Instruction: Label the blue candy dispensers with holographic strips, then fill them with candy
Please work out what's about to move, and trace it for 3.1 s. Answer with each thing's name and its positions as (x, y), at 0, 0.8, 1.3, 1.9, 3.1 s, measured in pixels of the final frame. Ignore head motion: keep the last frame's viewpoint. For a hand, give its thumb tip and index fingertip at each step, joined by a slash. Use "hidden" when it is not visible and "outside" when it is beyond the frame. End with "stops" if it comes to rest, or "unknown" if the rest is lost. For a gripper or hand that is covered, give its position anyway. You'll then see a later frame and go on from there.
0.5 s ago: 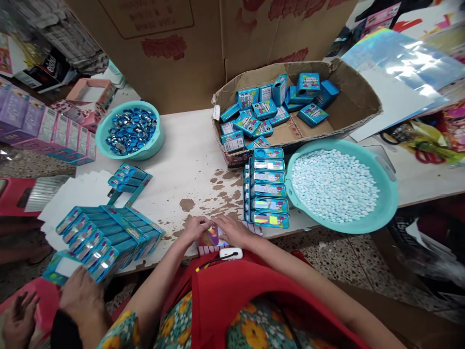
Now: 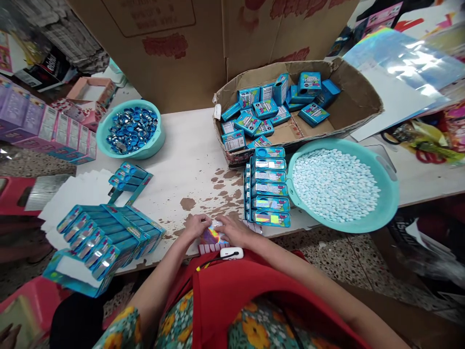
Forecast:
holographic sticker sheet: (212, 241) (240, 229) stops
holographic strip: (214, 227) (226, 202) (272, 143) (271, 146) (270, 151)
left hand: (210, 223)/(211, 226) (214, 201)/(221, 194) (253, 142)/(251, 144) (266, 146)/(264, 150) (253, 160)/(249, 151)
right hand: (222, 238)/(215, 231) (239, 205)/(241, 207) (288, 143)/(287, 148) (279, 141)/(280, 146) (289, 159)/(268, 161)

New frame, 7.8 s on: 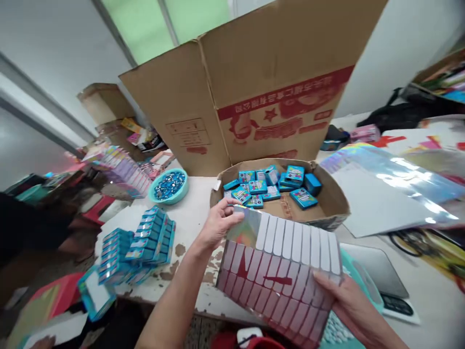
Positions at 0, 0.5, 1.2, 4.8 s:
holographic sticker sheet: (280, 274) (394, 210) (202, 248) (168, 236)
left hand: (244, 214)/(241, 205) (254, 211)/(243, 205) (151, 228)/(154, 219) (121, 190)/(124, 190)
right hand: (314, 271)/(304, 258) (412, 213)/(392, 201) (248, 244)/(248, 244) (140, 199)/(146, 186)

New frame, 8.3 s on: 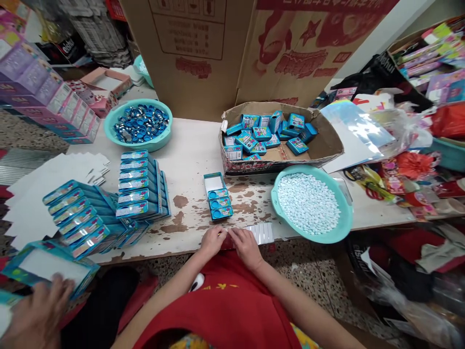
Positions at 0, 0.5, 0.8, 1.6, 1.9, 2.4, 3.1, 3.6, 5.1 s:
holographic sticker sheet: (247, 236) (245, 235) (236, 245) (239, 246) (240, 246) (242, 244) (246, 236) (244, 235) (247, 241)
holographic strip: hidden hidden (236, 239) (216, 211) (218, 213) (222, 211) stops
left hand: (225, 231)/(226, 237) (223, 229)/(225, 233) (228, 234)/(229, 224) (210, 212)/(211, 211) (206, 222)/(210, 213) (222, 246)/(226, 243) (220, 235)/(220, 242) (220, 233)/(220, 239) (219, 242)/(221, 242)
right hand: (235, 240)/(227, 231) (239, 244)/(240, 247) (248, 240)/(251, 245) (224, 210)/(226, 211) (223, 209)/(230, 204) (240, 227)/(239, 225) (229, 247)/(226, 234) (232, 250)/(232, 253) (235, 235)/(231, 231)

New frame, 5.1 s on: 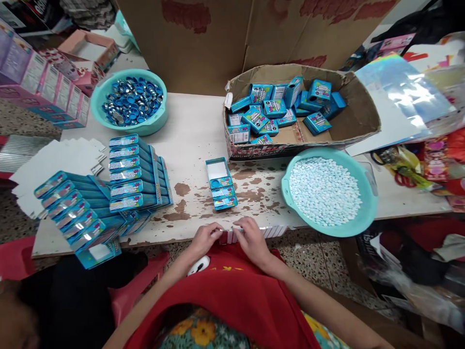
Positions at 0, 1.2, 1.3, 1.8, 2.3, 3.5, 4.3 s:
holographic strip: hidden hidden hidden (222, 225) (218, 223) (218, 183) (221, 182)
left hand: (221, 234)/(223, 233) (215, 224)/(217, 223) (220, 229)/(219, 222) (221, 223)/(220, 229) (216, 219)/(216, 224) (209, 188)/(208, 185) (244, 244)/(248, 241)
right hand: (238, 229)/(234, 224) (232, 232)/(232, 229) (231, 239)/(230, 230) (229, 236)/(223, 227) (226, 241)/(227, 243) (224, 179)/(227, 175) (266, 240)/(266, 241)

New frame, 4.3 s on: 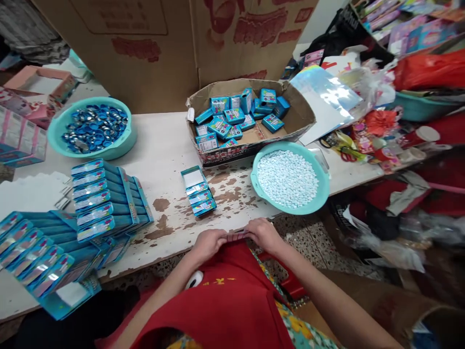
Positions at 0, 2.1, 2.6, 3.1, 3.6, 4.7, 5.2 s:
half-filled tray of blue candy dispensers: (198, 191) (198, 191) (198, 191) (196, 197) outside hidden hidden
holographic strip: (203, 207) (203, 207) (203, 207) (201, 216) (7, 184) hidden hidden
holographic strip: (197, 189) (197, 189) (197, 189) (193, 194) outside hidden hidden
left hand: (226, 243)/(230, 239) (270, 216)/(259, 216) (187, 212)/(187, 211) (179, 197)/(184, 193) outside unknown

